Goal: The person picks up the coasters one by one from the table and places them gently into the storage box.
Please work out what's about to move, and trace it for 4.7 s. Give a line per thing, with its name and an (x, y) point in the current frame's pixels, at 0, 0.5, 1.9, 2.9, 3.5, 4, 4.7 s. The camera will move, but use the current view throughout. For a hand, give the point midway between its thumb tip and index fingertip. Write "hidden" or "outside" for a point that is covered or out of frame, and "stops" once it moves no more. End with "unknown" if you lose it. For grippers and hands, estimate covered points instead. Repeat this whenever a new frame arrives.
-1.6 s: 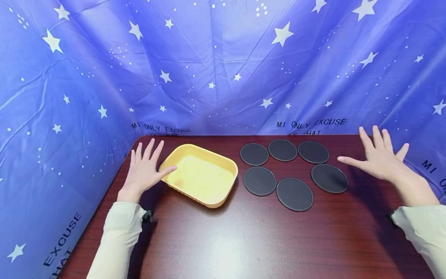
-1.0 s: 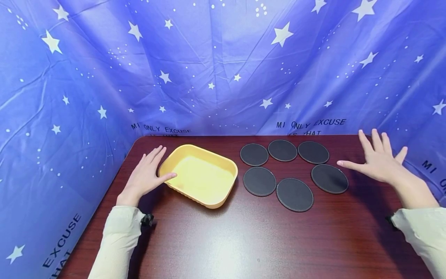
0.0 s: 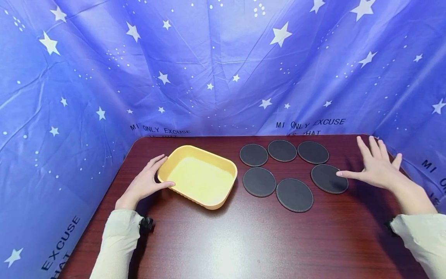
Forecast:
right hand: (354, 153) (351, 159) (346, 173) (345, 178) (342, 178) (341, 175) (345, 175)

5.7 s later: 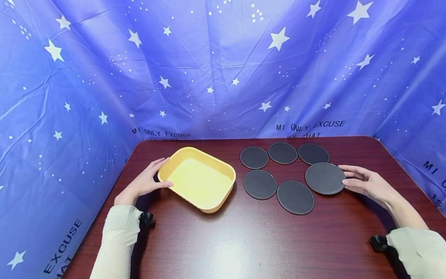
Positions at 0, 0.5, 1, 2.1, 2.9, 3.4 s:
round black coaster: (325, 178) (324, 177) (322, 176) (309, 171) (296, 169) (288, 167)
right hand: (347, 176) (347, 174) (345, 173) (331, 168) (316, 163) (307, 161)

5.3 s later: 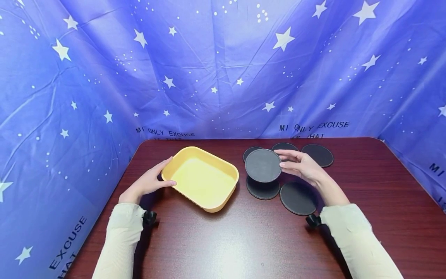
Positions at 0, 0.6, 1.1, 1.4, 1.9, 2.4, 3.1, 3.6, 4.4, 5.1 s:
round black coaster: (263, 166) (255, 166) (246, 165) (240, 165) (230, 166) (221, 164) (208, 166) (200, 168) (196, 176) (196, 180)
right hand: (281, 159) (272, 158) (264, 158) (258, 157) (249, 158) (239, 157) (225, 158) (215, 161) (208, 168) (207, 172)

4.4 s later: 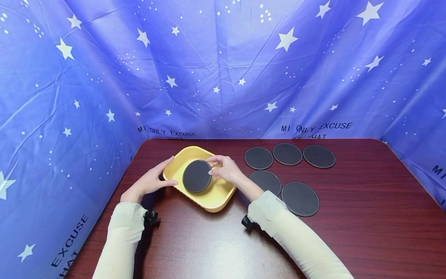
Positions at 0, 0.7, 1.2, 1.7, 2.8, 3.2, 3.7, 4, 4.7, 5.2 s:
right hand: (210, 168) (209, 171) (209, 173) (209, 174) (209, 170) (209, 168) (212, 169) (217, 169) (237, 168) (260, 170)

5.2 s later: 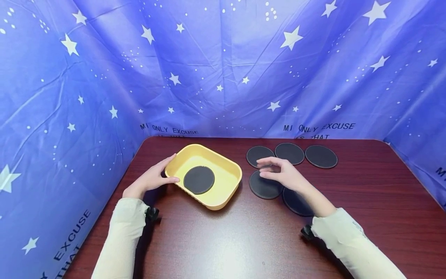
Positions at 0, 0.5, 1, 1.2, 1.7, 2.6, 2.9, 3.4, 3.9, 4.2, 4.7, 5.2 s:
round black coaster: (302, 198) (302, 198) (302, 198) (302, 198) (302, 198) (302, 198) (302, 199) (302, 195) (301, 191) (302, 190) (302, 186) (296, 179)
right hand: (262, 169) (285, 174) (299, 177) (305, 180) (312, 190) (309, 197) (309, 198) (305, 194) (309, 184) (311, 179) (312, 173) (307, 166)

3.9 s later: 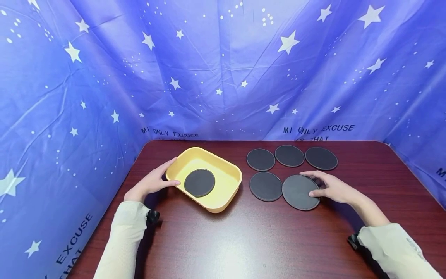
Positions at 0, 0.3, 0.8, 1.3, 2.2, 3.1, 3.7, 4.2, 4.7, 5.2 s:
round black coaster: (301, 192) (302, 192) (301, 188) (296, 180) (284, 173) (269, 167) (257, 163) (247, 162) (229, 162) (210, 167)
right hand: (309, 186) (311, 180) (311, 175) (306, 168) (296, 161) (281, 155) (269, 151) (259, 150) (242, 150) (223, 156)

